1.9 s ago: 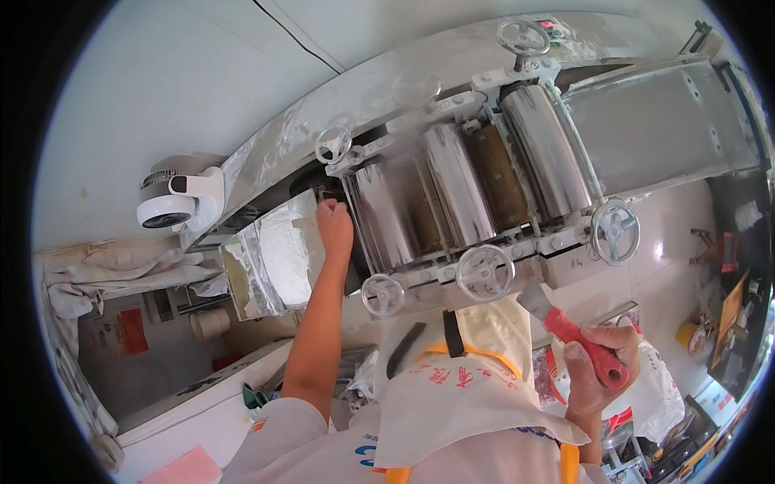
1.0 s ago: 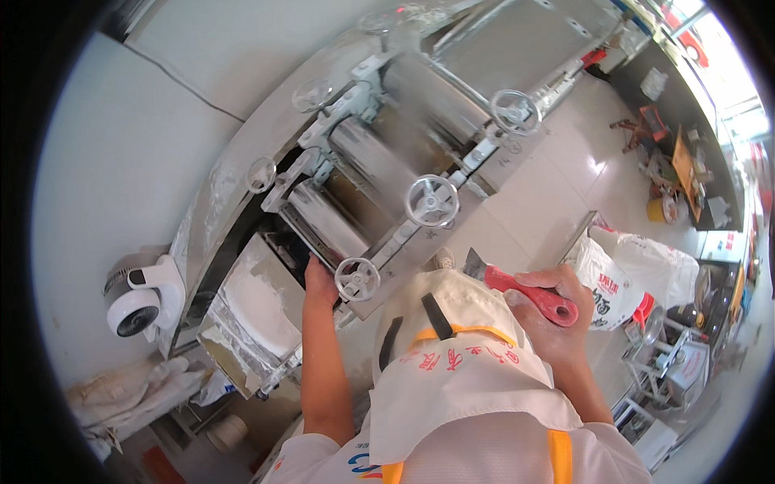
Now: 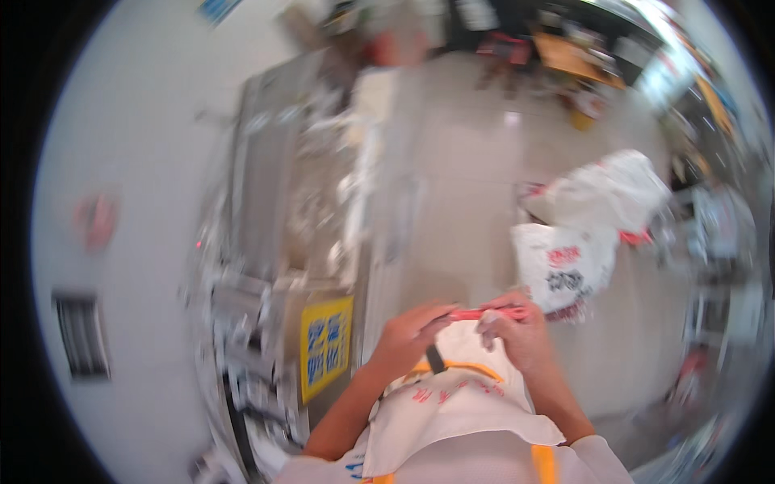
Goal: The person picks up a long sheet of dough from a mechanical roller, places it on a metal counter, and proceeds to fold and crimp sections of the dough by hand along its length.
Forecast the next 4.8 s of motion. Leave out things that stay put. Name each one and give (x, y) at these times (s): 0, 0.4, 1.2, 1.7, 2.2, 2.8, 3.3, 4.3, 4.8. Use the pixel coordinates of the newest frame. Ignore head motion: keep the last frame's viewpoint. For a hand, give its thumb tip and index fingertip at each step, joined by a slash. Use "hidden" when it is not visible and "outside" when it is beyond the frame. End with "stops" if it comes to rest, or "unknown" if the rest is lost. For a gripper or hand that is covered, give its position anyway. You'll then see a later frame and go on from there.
red-handled scraper: (477, 315) (552, 362) (629, 438) (686, 426) (717, 405) (720, 408) (701, 443) hidden hidden
left hand: (446, 326)/(451, 307) (522, 325)/(516, 331) (633, 412)/(634, 410) (688, 410)/(687, 407) (708, 374)/(707, 371) (717, 338)/(715, 337) (712, 356)/(709, 356) (667, 398)/(664, 397) (626, 421)/(626, 421)
right hand: (485, 314)/(486, 310) (556, 370)/(551, 375) (635, 450)/(630, 448) (689, 434)/(686, 435) (716, 409)/(712, 409) (720, 408)/(720, 408) (699, 427)/(698, 427) (698, 352)/(699, 353) (662, 325)/(663, 326)

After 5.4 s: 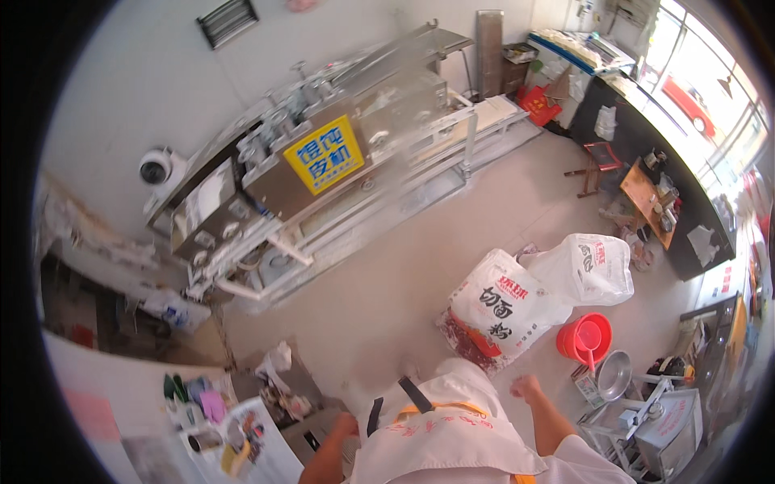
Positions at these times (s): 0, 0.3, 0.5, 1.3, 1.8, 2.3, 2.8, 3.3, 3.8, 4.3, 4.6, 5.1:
long folded dough sheet: (494, 114) (494, 114) (494, 114) (494, 114) (494, 114) (494, 114) (494, 114) (493, 120) (497, 117) (516, 102) (530, 89) (539, 90)
long metal tray: hidden (516, 93) (516, 93) (516, 93) (516, 93) (516, 93) (513, 97) (517, 74) (523, 68) (544, 50) (560, 36) (549, 26)
left hand: (362, 421)/(361, 423) (323, 308)/(325, 307) (357, 265)/(359, 266) (469, 150)/(466, 154) (493, 124)/(493, 127) (521, 125)/(520, 129) (542, 127)/(545, 131) (475, 142)/(472, 143) (484, 137)/(480, 140) (512, 120)/(511, 122) (530, 105)/(527, 105) (554, 108)/(549, 108)
right hand: (513, 380)/(514, 382) (491, 366)/(491, 371) (490, 293)/(489, 301) (564, 234)/(562, 238) (561, 111)/(561, 116) (535, 115)/(535, 117) (512, 106)/(516, 115) (524, 86)/(525, 93) (530, 81)/(534, 89) (556, 62)/(558, 68) (570, 46)/(572, 52) (550, 34)/(553, 41)

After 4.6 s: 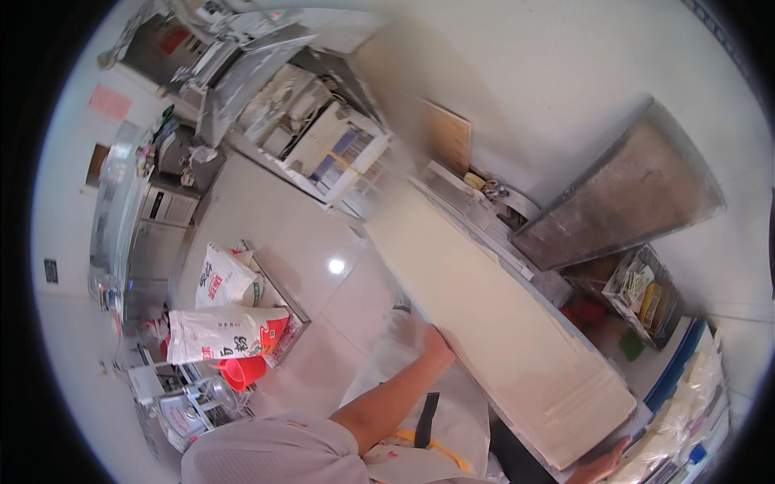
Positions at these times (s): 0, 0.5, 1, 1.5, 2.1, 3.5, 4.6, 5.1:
long folded dough sheet: (494, 324) (424, 345) (236, 301) (190, 266) (165, 221) (156, 241) (140, 231) (136, 229)
long metal tray: (610, 443) (618, 425) (283, 286) (195, 160) (159, 137) (152, 178) (144, 189) (144, 189)
left hand: (436, 319)/(448, 314) (381, 364)/(396, 355) (214, 342)/(222, 326) (177, 311)/(180, 300) (154, 255)/(158, 251) (142, 254)/(146, 249) (136, 228)/(138, 230) (139, 217)/(139, 217)
right hand: (630, 442)/(617, 443) (636, 405)/(618, 410) (371, 256)/(377, 256) (230, 147)/(241, 154) (174, 125)/(180, 127) (166, 168)/(172, 167) (145, 198)/(146, 195) (142, 195)/(144, 193)

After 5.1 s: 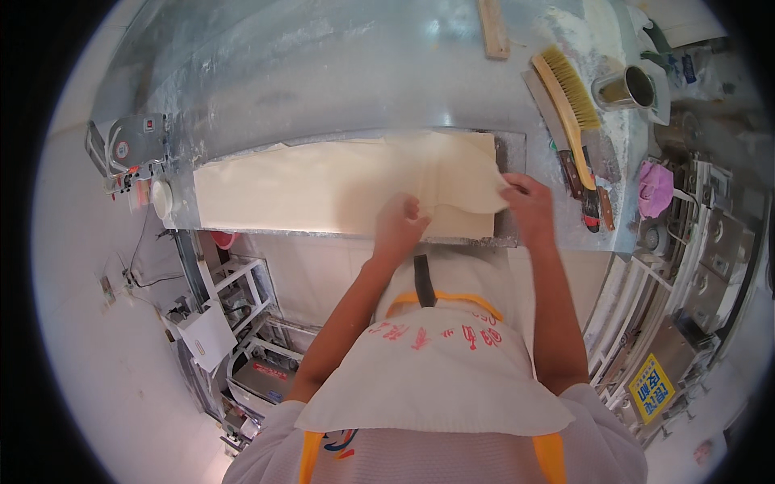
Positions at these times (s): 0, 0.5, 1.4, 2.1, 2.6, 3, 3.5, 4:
long folded dough sheet: (354, 186) (359, 186) (366, 186) (355, 186) (338, 182) stops
left hand: (425, 218)/(415, 204) (453, 225)/(440, 194) (438, 226)/(443, 214) (375, 173)/(380, 165) (370, 189)/(379, 179) stops
right hand: (502, 190)/(503, 178) (543, 205)/(535, 196) (548, 211)/(544, 200) (433, 180)/(430, 167) (415, 200)/(407, 192) (408, 203)/(403, 194) (397, 193)/(402, 183) (397, 194)/(398, 188)

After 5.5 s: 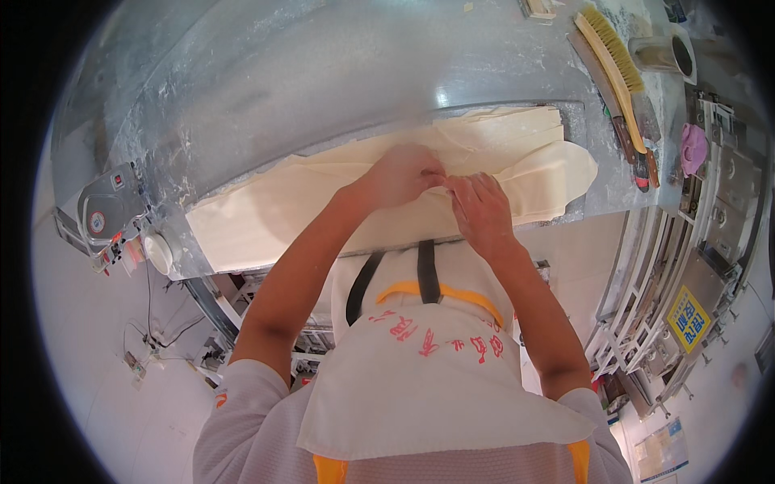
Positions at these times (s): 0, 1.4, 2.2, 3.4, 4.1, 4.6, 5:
left hand: (436, 178)/(434, 177) (438, 171)/(428, 176) (441, 166)/(430, 170) (387, 237)/(400, 224) (436, 168)/(429, 162) (443, 168)/(435, 164) (441, 164)/(430, 161)
right hand: (457, 194)/(453, 186) (436, 208)/(435, 190) (425, 209)/(422, 199) (448, 234)/(436, 230) (458, 155)/(459, 148) (461, 164)/(461, 156) (464, 159)/(462, 150)

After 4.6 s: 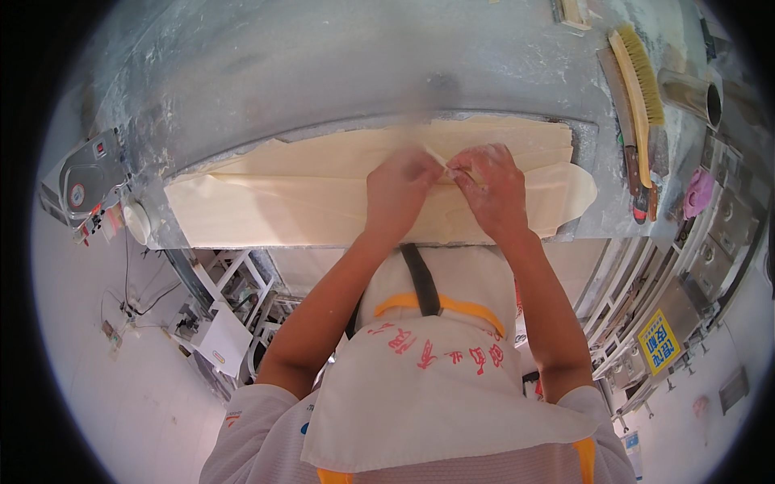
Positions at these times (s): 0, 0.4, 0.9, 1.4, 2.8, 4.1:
left hand: (435, 172)/(427, 166) (434, 167)/(422, 162) (434, 164)/(422, 160) (415, 159)/(412, 160) (434, 170)/(431, 163) (428, 159)/(417, 164)
right hand: (456, 172)/(457, 164) (460, 167)/(460, 157) (462, 164)/(463, 156) (433, 182)/(445, 174) (442, 160)/(452, 163) (438, 169)/(447, 165)

